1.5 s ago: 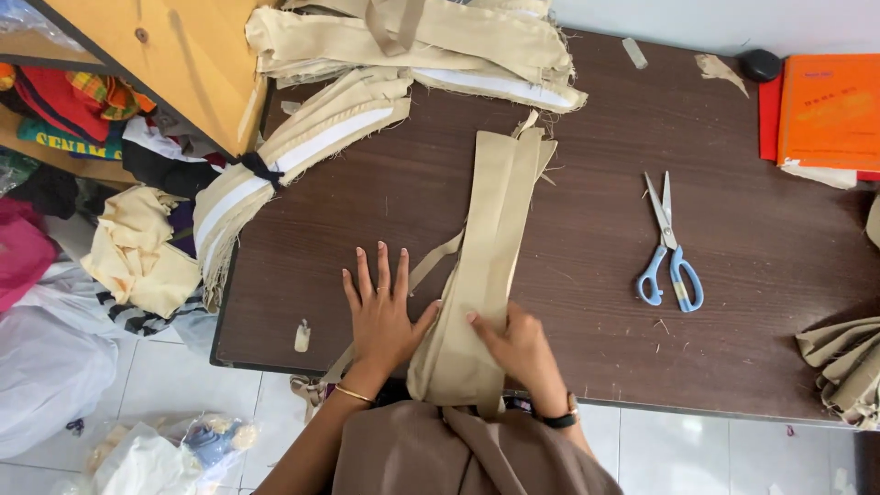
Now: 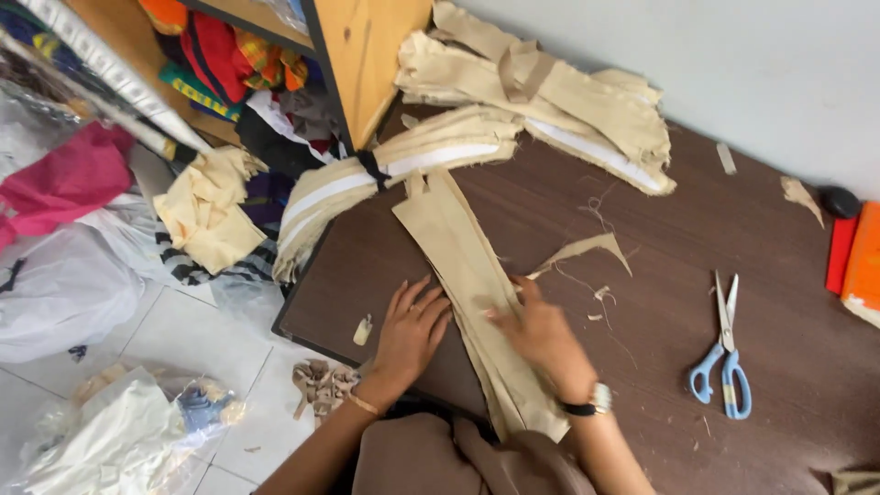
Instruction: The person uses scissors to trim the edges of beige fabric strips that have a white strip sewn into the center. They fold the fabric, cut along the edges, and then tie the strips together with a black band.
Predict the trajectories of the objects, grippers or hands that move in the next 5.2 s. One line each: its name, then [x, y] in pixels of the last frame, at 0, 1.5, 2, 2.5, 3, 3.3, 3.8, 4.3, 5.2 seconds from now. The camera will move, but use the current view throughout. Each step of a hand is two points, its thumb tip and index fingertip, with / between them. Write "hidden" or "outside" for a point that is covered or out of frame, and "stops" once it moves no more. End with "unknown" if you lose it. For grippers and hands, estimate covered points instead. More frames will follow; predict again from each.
stack of plain beige fabric strips: [476, 302] [519, 293] [519, 293] [543, 313] [550, 316] [548, 323] [560, 349] [645, 374] [554, 346]
thin beige fabric tie: [577, 250] [525, 324] [557, 296] [521, 310] [531, 316] [532, 326] [546, 351] [627, 379] [553, 353]
left hand: [449, 315]/[447, 298] [514, 333]/[515, 320] [512, 314]/[509, 316] [501, 320]/[514, 283] [436, 292]/[441, 302] [411, 299]/[418, 313] [390, 321]/[394, 324] [574, 381]/[571, 366] [528, 354]/[535, 362]
right hand: [499, 306]/[516, 283] [513, 333]/[515, 273] [556, 307]/[562, 272] [521, 323]/[515, 298] [623, 320]/[609, 304] [606, 325]/[593, 315] [613, 370]/[607, 379] [537, 389]/[529, 383] [544, 383]/[545, 378]

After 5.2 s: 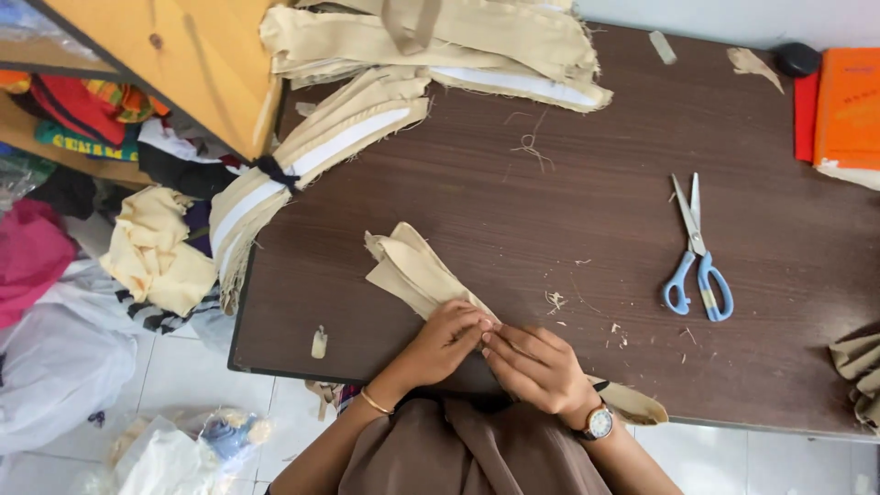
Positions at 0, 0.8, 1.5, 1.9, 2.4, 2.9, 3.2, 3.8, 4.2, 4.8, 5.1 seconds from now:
stack of plain beige fabric strips: [484, 323] [464, 331] outside [832, 357] stops
thin beige fabric tie: [485, 330] [467, 334] outside outside stops
bundle of white-striped beige strips: [278, 173] [278, 173] [278, 173] [278, 173] [278, 173] [278, 173] [336, 218] [493, 265] [488, 266] [488, 261] [494, 262]
black fabric band: [278, 172] [278, 172] [278, 172] [278, 172] [278, 172] [278, 172] [334, 218] [498, 264] [495, 260] [494, 252] [499, 258]
left hand: [484, 325]/[497, 330] [350, 279]/[329, 262] [350, 276]/[326, 243] [452, 383]/[465, 308] [502, 403]/[533, 342] [302, 202]/[260, 167] [346, 234]/[322, 202] [491, 274]/[487, 273] stops
right hand: [491, 358]/[491, 353] [511, 409]/[535, 326] outside [633, 345]/[627, 339] [490, 368]/[482, 354] [550, 316]/[553, 304] [554, 311]/[555, 304] [528, 284]/[532, 280] [506, 276]/[504, 268] [498, 266]/[501, 269] [511, 264]/[511, 263]

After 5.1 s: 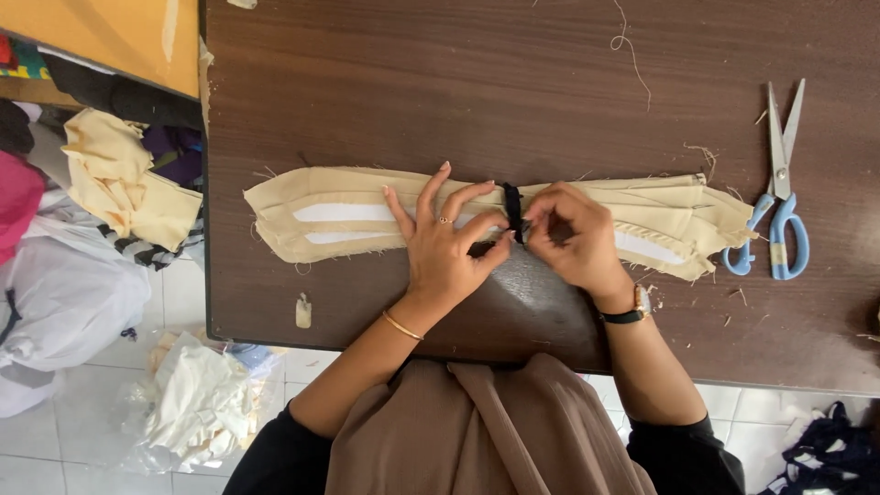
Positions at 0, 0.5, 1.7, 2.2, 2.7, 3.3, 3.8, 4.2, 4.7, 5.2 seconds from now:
bundle of white-striped beige strips: [506, 216] [510, 215] [507, 215] [514, 216] [508, 212] [508, 207] [509, 196] [509, 197] [434, 62] [410, 48]
black fabric band: [513, 212] [514, 212] [521, 212] [526, 231] [510, 236] [500, 227] [458, 135] outside stops
left hand: [508, 227]/[499, 229] [515, 232]/[505, 226] [513, 232]/[505, 225] [525, 236]/[530, 224] [517, 225]/[534, 213] [518, 208]/[505, 207] [443, 123]/[437, 111] [514, 234]/[523, 180] [439, 97]/[445, 38] [407, 94]/[397, 50]
right hand: [528, 220]/[528, 218] [531, 215]/[527, 225] [538, 217]/[547, 220] [558, 213]/[556, 215] [547, 214]/[569, 222] [562, 203]/[568, 207] [565, 187]/[573, 181] [570, 190]/[578, 183] [596, 178]/[598, 177] [587, 180]/[592, 178]

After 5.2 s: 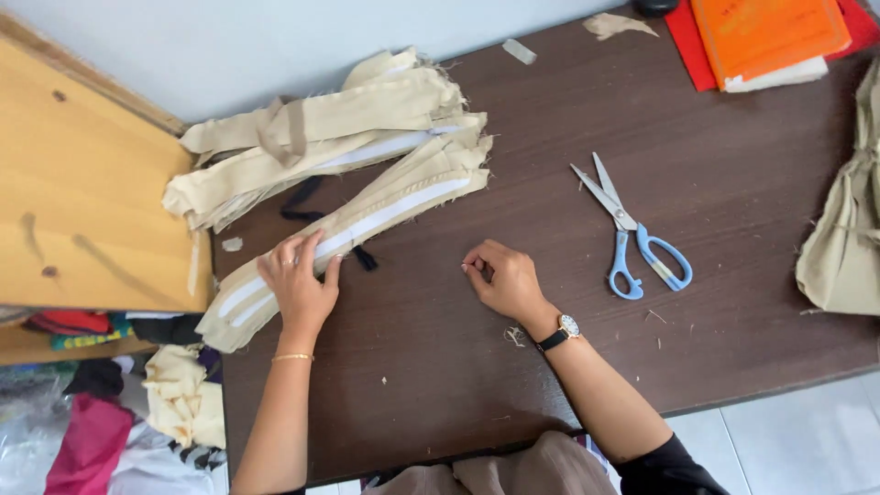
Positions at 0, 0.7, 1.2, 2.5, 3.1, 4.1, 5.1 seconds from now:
single white-striped beige strip: hidden hidden [327, 255] [442, 319] [355, 309] [309, 332] [347, 298]
blue-handled scissors: [626, 224] [626, 224] [626, 224] [626, 224] [626, 224] [638, 321] [572, 359]
left hand: [337, 259]/[320, 237] [329, 257]/[319, 252] [311, 262]/[297, 263] [439, 448]/[444, 428] [404, 369]/[422, 324] [363, 357]/[329, 295] [444, 377]/[470, 343]
right hand: [469, 268]/[470, 266] [469, 271]/[469, 270] [470, 269]/[468, 268] [427, 362]/[429, 361] [546, 259]/[561, 227] [620, 382]/[642, 362] [549, 432]/[535, 384]

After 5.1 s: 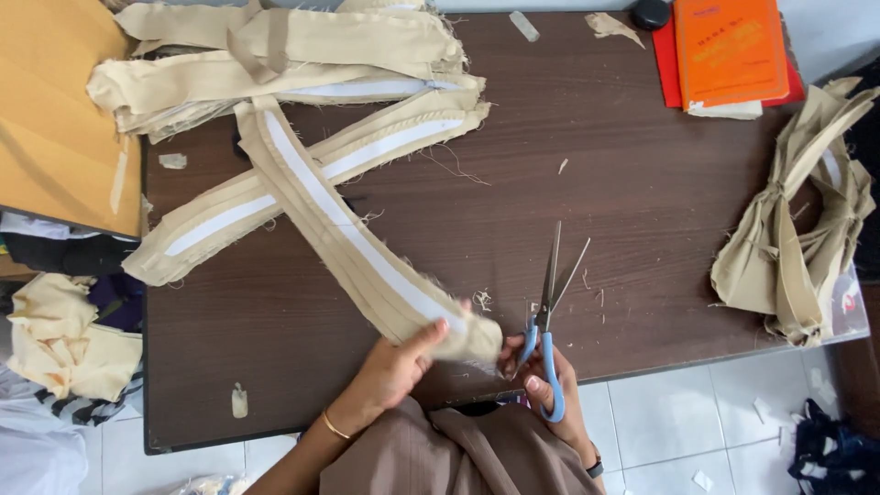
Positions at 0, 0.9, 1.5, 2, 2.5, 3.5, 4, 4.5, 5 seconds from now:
blue-handled scissors: [545, 322] [497, 350] [488, 353] [486, 345] [485, 342] [482, 340] [482, 349] stops
left hand: [442, 324]/[462, 296] [449, 251]/[465, 208] [439, 255]/[455, 208] [433, 253]/[453, 205] [430, 245]/[451, 197] [435, 249]/[455, 206] [440, 255]/[463, 221] [450, 266]/[472, 236] [448, 265]/[466, 235]
right hand: [529, 382]/[510, 342] [475, 420]/[473, 376] [460, 411]/[469, 389] [457, 398]/[468, 388] [455, 395]/[469, 390] [450, 388]/[468, 394] [453, 408]/[466, 395] [455, 397]/[465, 396] [451, 391]/[465, 403]

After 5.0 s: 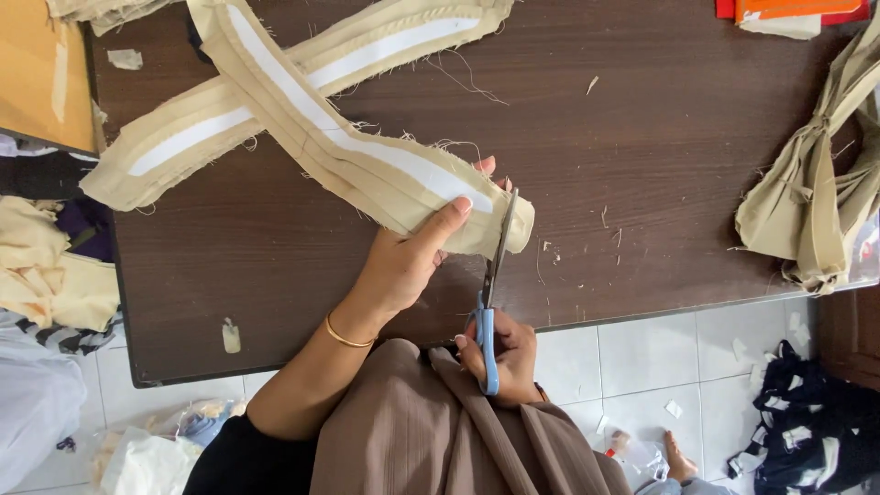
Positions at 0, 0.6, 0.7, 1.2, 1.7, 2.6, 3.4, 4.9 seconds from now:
single white-striped beige strip: [341, 148] [343, 159] [339, 153] [339, 149] [334, 150] [329, 149] [331, 146] [327, 137]
left hand: [467, 200]/[487, 164] [465, 218]/[486, 191] [465, 218]/[480, 189] [454, 216]/[482, 187] [457, 222]/[485, 190] [438, 220]/[462, 190] [430, 219]/[453, 184] [438, 236]/[460, 198]
right hand: [457, 336]/[471, 348] [457, 353]/[463, 339] [455, 350]/[462, 343] [451, 344]/[461, 353] [458, 356]/[465, 346] [457, 345]/[472, 354] [467, 351]/[484, 361] [472, 351]/[494, 360]

